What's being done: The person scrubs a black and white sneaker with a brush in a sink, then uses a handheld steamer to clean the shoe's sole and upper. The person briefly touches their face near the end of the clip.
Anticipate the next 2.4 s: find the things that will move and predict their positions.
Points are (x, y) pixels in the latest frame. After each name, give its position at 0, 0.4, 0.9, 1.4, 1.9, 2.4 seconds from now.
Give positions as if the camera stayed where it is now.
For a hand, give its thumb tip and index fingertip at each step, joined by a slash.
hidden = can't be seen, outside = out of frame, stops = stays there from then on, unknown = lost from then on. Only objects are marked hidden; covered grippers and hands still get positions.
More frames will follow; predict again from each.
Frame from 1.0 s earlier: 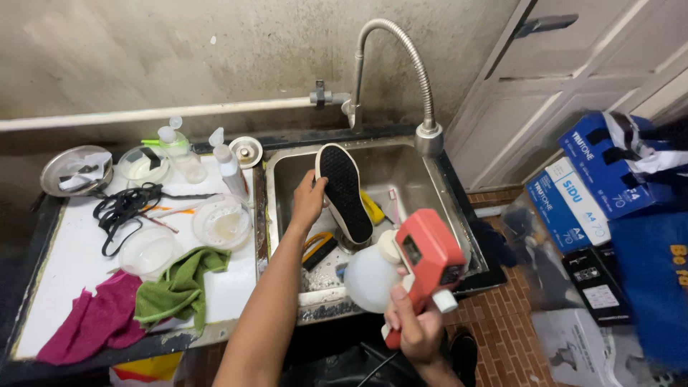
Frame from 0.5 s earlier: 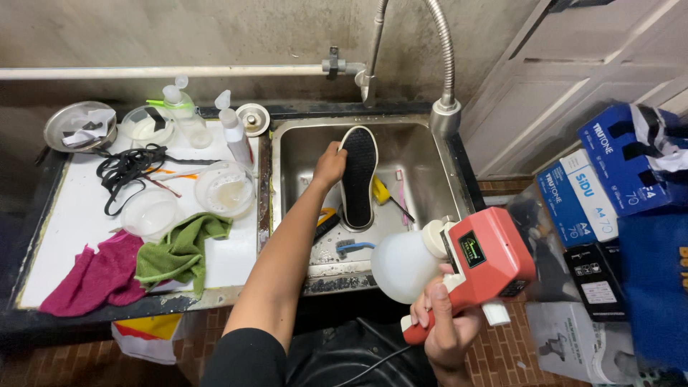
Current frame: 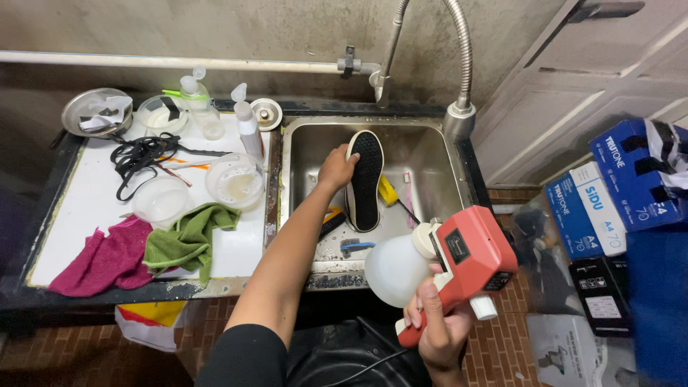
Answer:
red spray gun with white tank: (449, 267) (438, 257) (365, 245) (213, 253) (209, 241) (226, 246)
left hand: (356, 157)/(353, 153) (362, 157)/(349, 151) (305, 179)/(304, 151) (123, 302)/(143, 280) (190, 282)/(194, 265) (205, 291)/(204, 280)
right hand: (430, 289)/(431, 272) (422, 286)/(423, 268) (366, 280)/(365, 259) (225, 289)/(236, 277) (215, 290)/(226, 250) (444, 262)/(425, 254)

